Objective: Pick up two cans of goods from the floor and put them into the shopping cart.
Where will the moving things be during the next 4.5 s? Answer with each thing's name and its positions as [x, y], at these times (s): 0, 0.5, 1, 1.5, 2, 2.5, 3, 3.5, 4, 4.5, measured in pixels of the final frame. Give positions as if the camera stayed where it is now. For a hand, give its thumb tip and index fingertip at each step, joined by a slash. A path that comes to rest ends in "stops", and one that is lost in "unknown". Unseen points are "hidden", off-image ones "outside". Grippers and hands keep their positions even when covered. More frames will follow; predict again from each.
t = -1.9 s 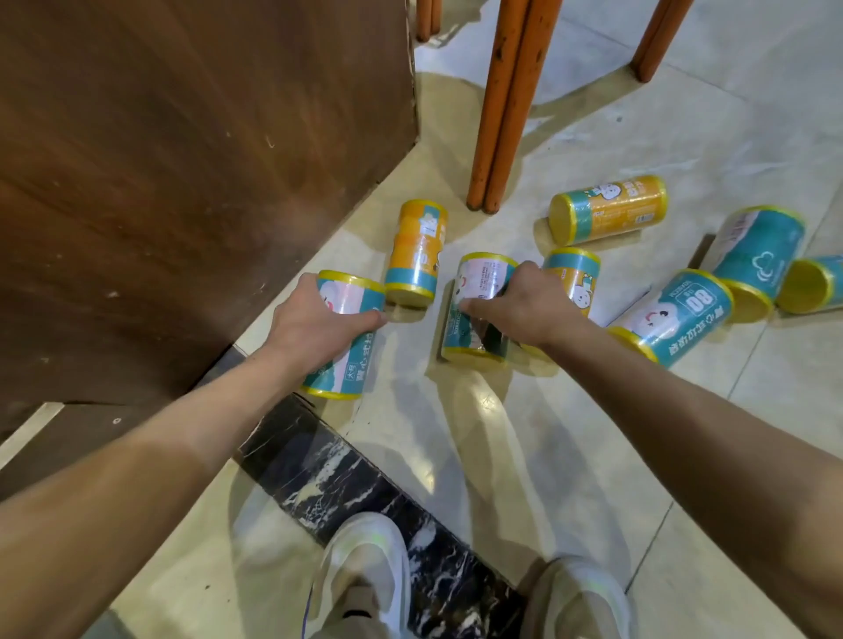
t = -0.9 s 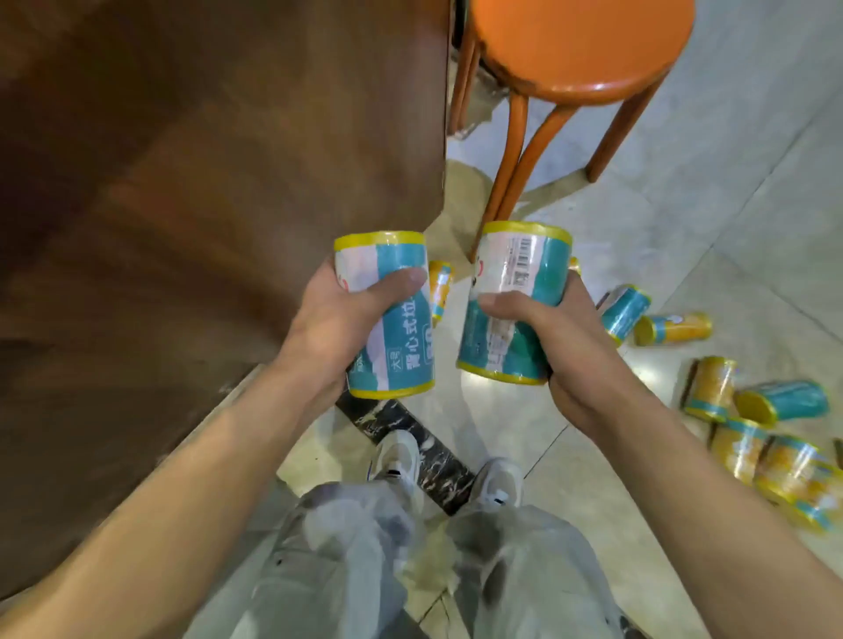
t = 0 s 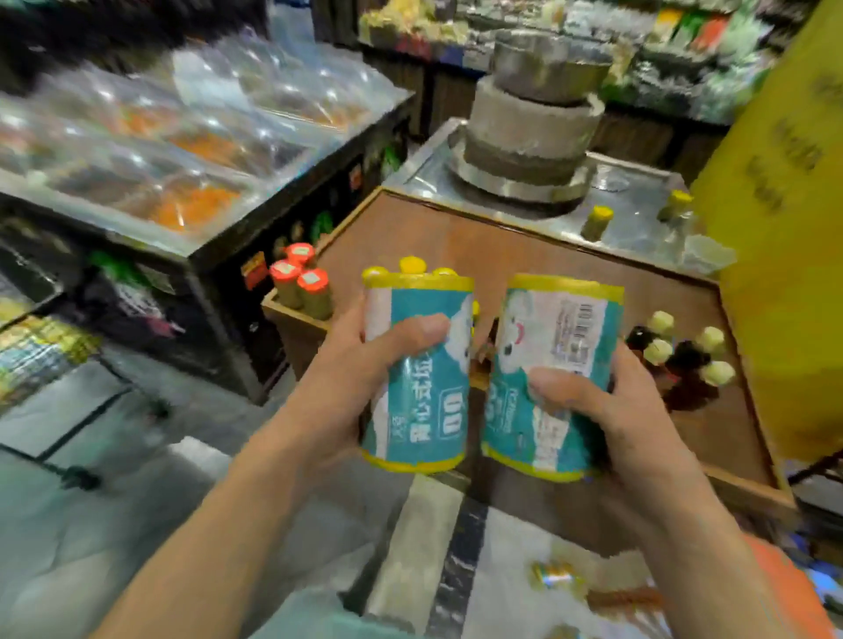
teal can with yellow rims: [416, 373] outside outside outside outside outside outside outside outside outside
teal can with yellow rims: [552, 377] outside outside outside outside outside outside outside outside outside
left hand: [446, 333]/[442, 308] outside outside outside outside outside outside outside outside outside
right hand: [532, 397]/[528, 338] outside/[3, 241] outside outside outside outside outside outside outside outside

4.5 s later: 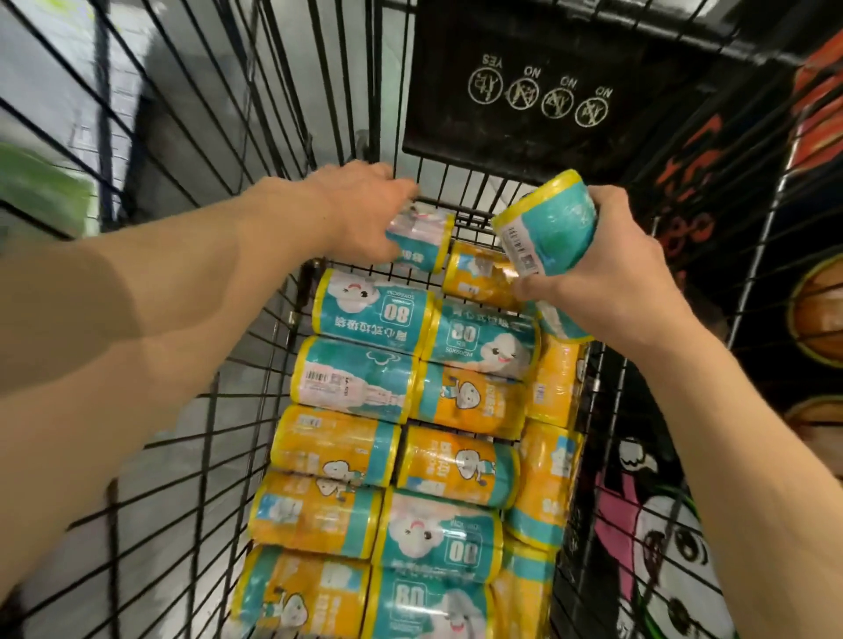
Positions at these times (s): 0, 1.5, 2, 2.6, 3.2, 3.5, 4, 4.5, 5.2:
teal can with yellow rims: [553, 253] [253, 450] hidden hidden hidden hidden hidden hidden hidden
right hand: [509, 287]/[571, 196] outside/[770, 483] unknown

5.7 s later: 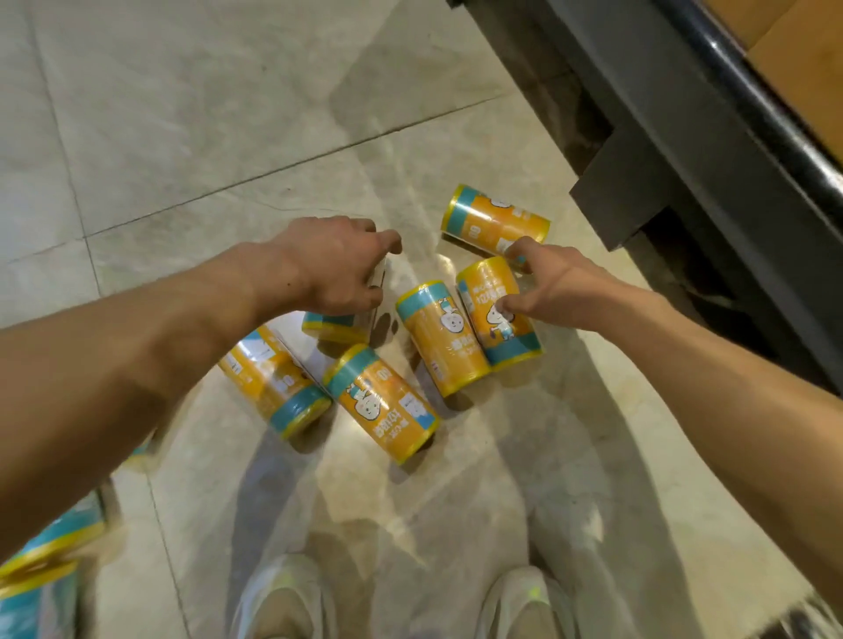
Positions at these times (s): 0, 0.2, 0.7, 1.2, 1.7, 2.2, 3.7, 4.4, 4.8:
orange can with teal band: [499, 312] [498, 310] [490, 317] [555, 319] [583, 308] hidden hidden hidden hidden
orange can with teal band: [443, 339] [443, 339] [443, 339] [441, 355] [445, 279] hidden hidden hidden hidden
left hand: [382, 288]/[399, 236] [378, 299]/[394, 247] [384, 326]/[427, 278] [426, 381]/[471, 339] [501, 277]/[455, 238] unknown
right hand: [494, 304]/[509, 251] [482, 305]/[506, 252] [456, 319]/[505, 272] [509, 323]/[552, 277] [540, 297]/[590, 263] unknown

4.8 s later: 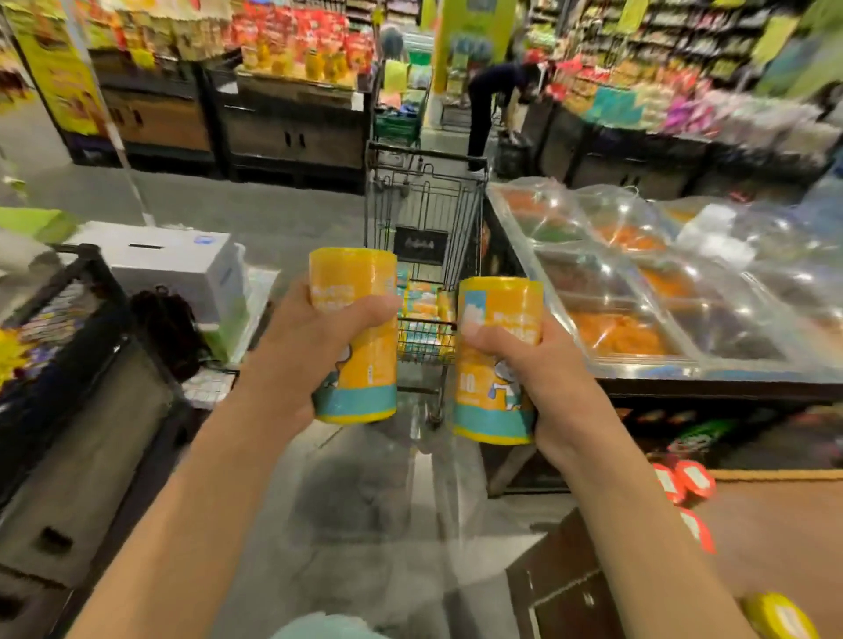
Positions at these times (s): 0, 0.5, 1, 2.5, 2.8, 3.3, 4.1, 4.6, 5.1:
orange can with teal band: [498, 360] [486, 247] [485, 199] [424, 262] [422, 279] [423, 279] [424, 275] [429, 253] hidden
orange can with teal band: [354, 335] [396, 221] [423, 191] [402, 264] [402, 267] [399, 281] [395, 287] [403, 261] hidden
left hand: [414, 318]/[379, 287] [420, 206]/[409, 203] [445, 182]/[428, 183] [414, 262]/[399, 255] [413, 269]/[401, 257] [406, 285]/[402, 272] [396, 292]/[398, 278] [406, 253]/[407, 244] [466, 224]/[478, 219]
right hand: [453, 336]/[477, 309] [466, 233]/[477, 228] [467, 187]/[478, 192] [419, 275]/[423, 261] [419, 291]/[415, 275] [415, 288]/[416, 274] [425, 283]/[425, 272] [442, 262]/[446, 256] [495, 240]/[511, 237]

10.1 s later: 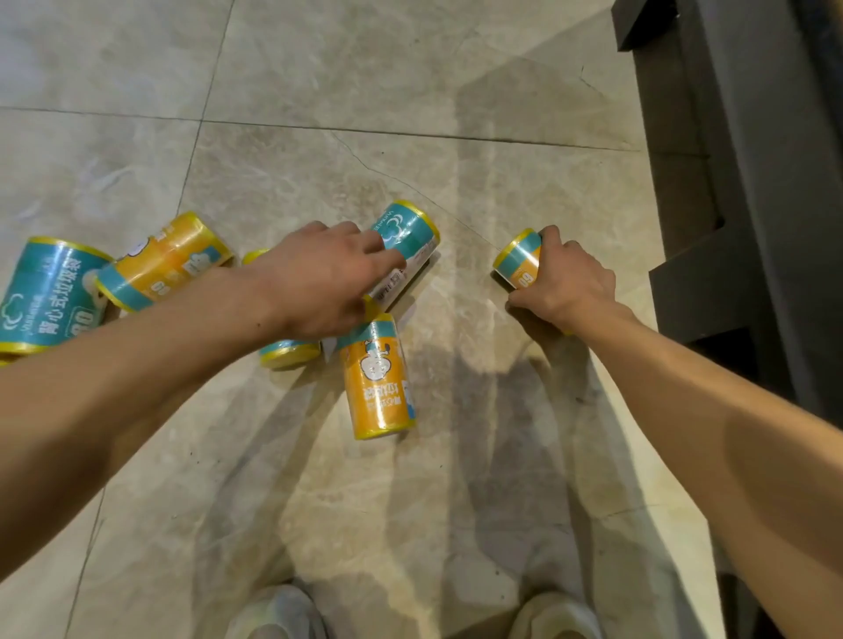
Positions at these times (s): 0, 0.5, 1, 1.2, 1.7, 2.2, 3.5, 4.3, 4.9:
orange can with teal band: [537, 277] [529, 287] [536, 270] [584, 188] hidden hidden hidden hidden hidden
orange can with teal band: [375, 375] [382, 379] [396, 279] [255, 163] hidden hidden hidden hidden hidden
left hand: [370, 308]/[400, 257] [360, 405]/[407, 374] [448, 287]/[406, 248] [327, 102]/[280, 103] unknown
right hand: [507, 302]/[543, 244] [499, 313]/[527, 254] [488, 277]/[535, 216] [487, 179]/[571, 95] unknown

